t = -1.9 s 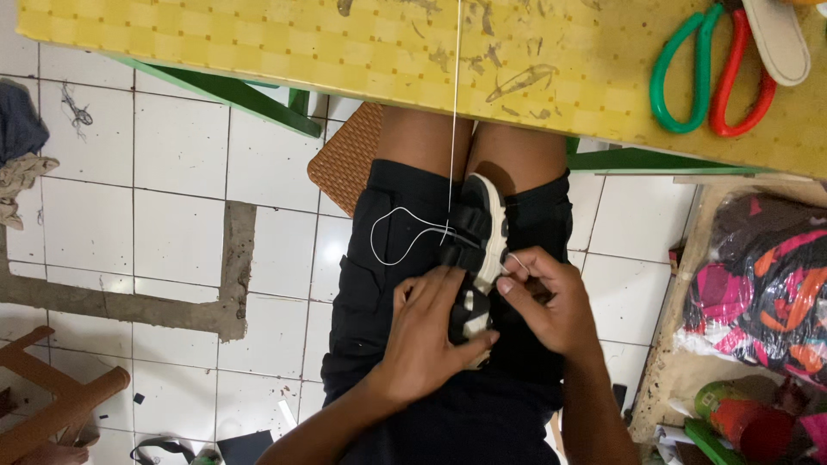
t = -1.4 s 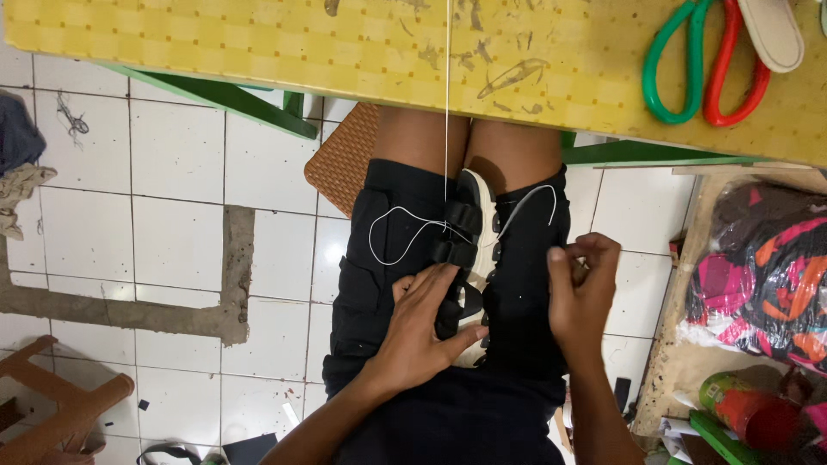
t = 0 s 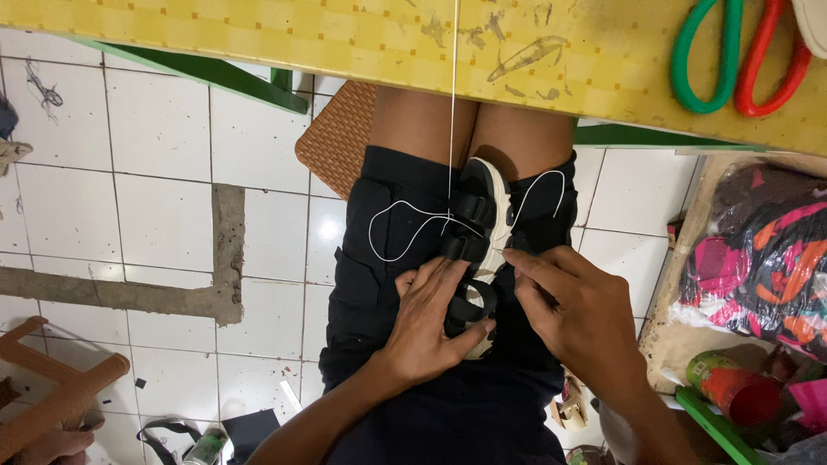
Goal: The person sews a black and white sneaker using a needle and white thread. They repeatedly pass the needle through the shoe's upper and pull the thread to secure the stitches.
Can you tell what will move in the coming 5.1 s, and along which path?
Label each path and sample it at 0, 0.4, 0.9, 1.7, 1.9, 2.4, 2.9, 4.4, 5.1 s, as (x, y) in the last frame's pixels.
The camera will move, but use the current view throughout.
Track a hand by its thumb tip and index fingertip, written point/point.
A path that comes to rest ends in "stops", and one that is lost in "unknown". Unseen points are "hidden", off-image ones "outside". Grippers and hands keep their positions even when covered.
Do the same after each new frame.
black and white strapped shoe: (479, 248) (479, 245) (481, 240) (489, 241) (497, 245) (520, 274) (497, 243) (479, 231) (515, 275)
stitching awl needle: (507, 257) (507, 253) (512, 249) hidden hidden hidden (526, 269) (525, 242) (533, 249)
left hand: (492, 323)/(472, 265) (491, 321)/(476, 263) (492, 320)/(482, 267) (491, 328)/(491, 281) (493, 333)/(495, 297) (496, 326)/(507, 331) (506, 330)/(505, 274) (484, 296)/(495, 252) (485, 338)/(509, 329)
right hand: (523, 272)/(505, 253) (531, 270)/(505, 249) (524, 265)/(502, 228) (521, 258)/(501, 247) (522, 263)/(510, 262) (551, 304)/(583, 309) (532, 261)/(511, 255) (510, 230)/(499, 220) (551, 285)/(574, 298)

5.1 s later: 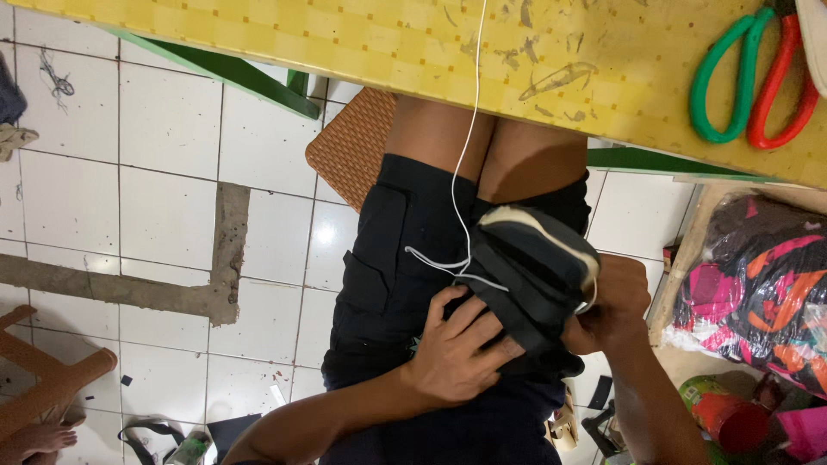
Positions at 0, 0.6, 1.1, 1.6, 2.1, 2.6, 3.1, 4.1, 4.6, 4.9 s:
black and white strapped shoe: (530, 287) (503, 278) stops
stitching awl needle: (548, 263) (555, 269) (547, 269) hidden hidden hidden (552, 275) (572, 303) (571, 269) (567, 249)
white thread: (463, 265) (463, 265) (465, 247) (471, 269) (472, 254) (472, 254) (483, 254) (580, 288) (575, 292) (566, 252)
left hand: (497, 347)/(523, 339) (460, 292)/(506, 268) (485, 260)/(490, 267) (499, 290)/(502, 301) (497, 263)/(499, 265) (492, 266)/(497, 266) (522, 279)/(506, 257) (488, 265)/(499, 263) (479, 263)/(493, 258) (478, 266)/(490, 257)
right hand: (566, 298)/(588, 311) (538, 265)/(547, 255) (533, 269)/(539, 258) (536, 267)/(542, 272) (536, 270)/(529, 270) (533, 262)/(532, 266) (536, 262)/(553, 274) (587, 269)/(574, 277) (561, 284)/(555, 278) (554, 243)/(533, 229)

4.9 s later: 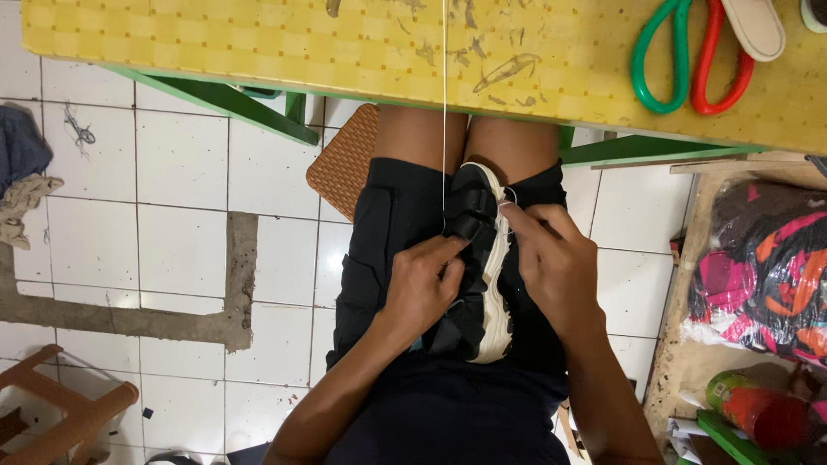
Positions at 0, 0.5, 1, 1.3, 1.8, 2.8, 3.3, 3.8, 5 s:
black and white strapped shoe: (478, 261) (477, 262) (470, 261) (468, 261) (476, 260) (475, 265) (477, 257) (465, 250) (469, 248)
stitching awl needle: (536, 225) (556, 250) (515, 258) hidden hidden hidden (540, 268) (575, 251) (508, 248)
white thread: (507, 207) (520, 241) (426, 247) (427, 252) (455, 242) (448, 240) (435, 245) (426, 240) (426, 243)
left hand: (459, 252)/(471, 242) (451, 258)/(468, 251) (393, 248)/(405, 256) (373, 263)/(370, 282) (464, 252)/(472, 241) (461, 262)/(468, 256) (522, 370)/(485, 275) (482, 370)/(472, 263) (485, 362)/(492, 290)
right hand: (525, 220)/(503, 209) (581, 252)/(583, 276) (489, 262)/(531, 282) (487, 265)/(495, 276) (489, 264)/(501, 255) (488, 268)/(499, 263) (517, 258)/(507, 255) (557, 233)/(573, 224) (506, 253)/(496, 240)

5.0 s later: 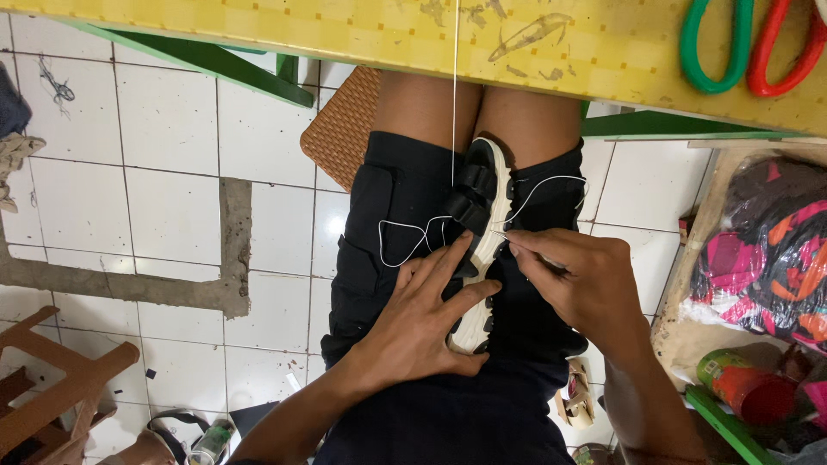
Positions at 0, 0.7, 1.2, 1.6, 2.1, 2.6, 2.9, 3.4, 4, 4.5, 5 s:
black and white strapped shoe: (476, 239) (481, 234) (482, 233) (482, 233) (489, 226) (492, 227) (492, 225) (491, 226) (486, 221) (485, 222) (504, 241)
stitching awl needle: (519, 243) (525, 241) (527, 236) (524, 229) (547, 224) (553, 218) (556, 214) (562, 207) (548, 199) (546, 204) (572, 245)
left hand: (487, 361)/(499, 286) (488, 357)/(504, 300) (490, 353)/(501, 310) (493, 353)/(508, 317) (537, 308)/(532, 298) (562, 288)/(549, 237) (564, 296)/(552, 236) (553, 324)/(541, 258) (539, 358)/(525, 291) (543, 355)/(552, 270) (495, 263)/(509, 246)
right hand: (517, 248)/(507, 234) (515, 246)/(508, 202) (521, 238)/(492, 207) (512, 230)/(501, 207) (542, 218)/(535, 195) (544, 210)/(550, 214) (541, 208)/(544, 216) (542, 211)/(544, 185) (543, 206)/(532, 181) (542, 205)/(530, 192) (549, 241)/(568, 238)

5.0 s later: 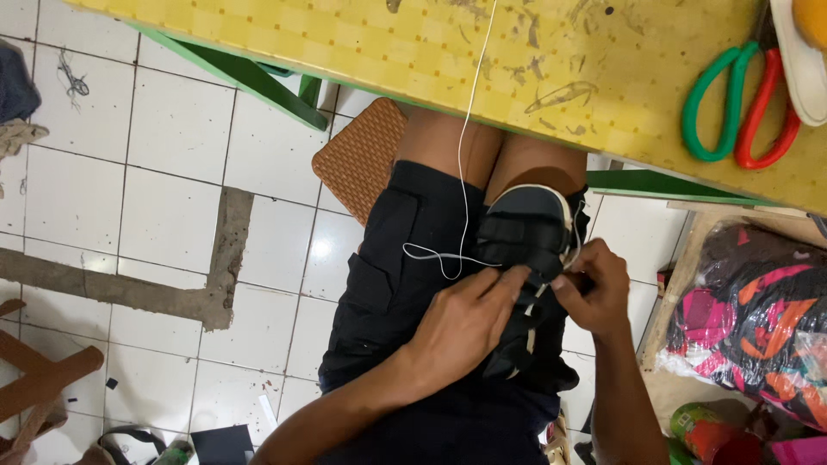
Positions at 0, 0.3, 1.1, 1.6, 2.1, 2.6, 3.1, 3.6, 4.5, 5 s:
stitching awl needle: (578, 280) (567, 282) (565, 264) (563, 264) (568, 264) (578, 272) (587, 280) (563, 306) (562, 257) (584, 248)
white thread: (455, 258) (460, 244) (433, 249) (441, 253) (450, 251) (465, 257) (570, 256) (500, 265) (501, 263) (560, 250)
left hand: (515, 288)/(527, 274) (510, 283)/(511, 287) (514, 266)/(507, 275) (521, 255)/(531, 251) (529, 260)/(535, 255) (552, 269)/(554, 251) (540, 263)/(541, 251) (520, 276)/(507, 255) (531, 276)/(511, 253) (499, 266)/(507, 260)
right hand: (557, 275)/(574, 274) (548, 270)/(555, 275) (546, 257)/(553, 255) (551, 257)/(559, 266) (550, 252)/(556, 255) (563, 253)/(579, 268) (615, 255)/(601, 256) (567, 265)/(556, 271) (571, 280)/(564, 266) (587, 289)/(589, 250)

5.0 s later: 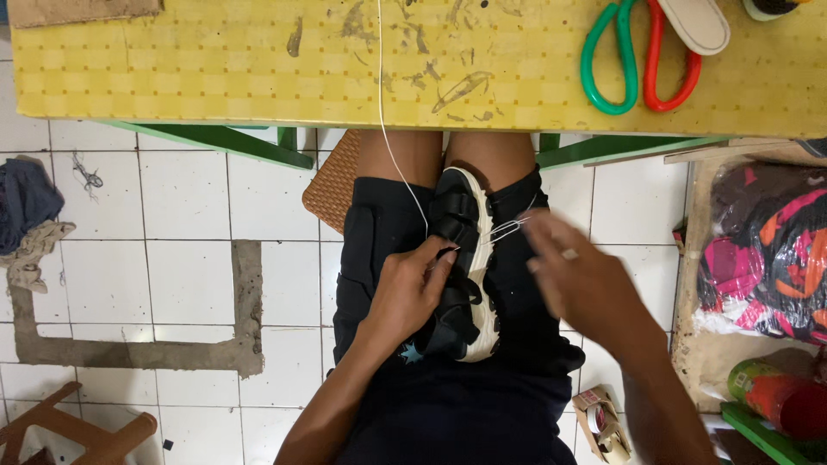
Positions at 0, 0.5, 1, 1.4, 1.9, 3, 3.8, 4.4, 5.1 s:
black and white strapped shoe: (463, 264) (457, 262) (457, 260) (459, 261) (457, 264) (457, 255) (455, 252) stops
stitching awl needle: (522, 222) (493, 256) hidden hidden hidden (496, 266) (503, 271) (497, 256) (494, 250)
white thread: (501, 230) (433, 246) (445, 259) (447, 253) (440, 248) (409, 249) stops
left hand: (450, 257)/(458, 250) (401, 264)/(417, 248) (425, 262)/(438, 275) (451, 259)/(458, 252) (445, 262)/(455, 257) (481, 332)/(455, 260) stops
right hand: (534, 260)/(527, 223) (467, 267)/(504, 277) (466, 266)/(477, 233) (468, 269)/(477, 264) (469, 272)/(476, 265) (496, 274)/(482, 255) (498, 271)/(480, 254) (493, 258)/(464, 226) (485, 249)/(470, 229)

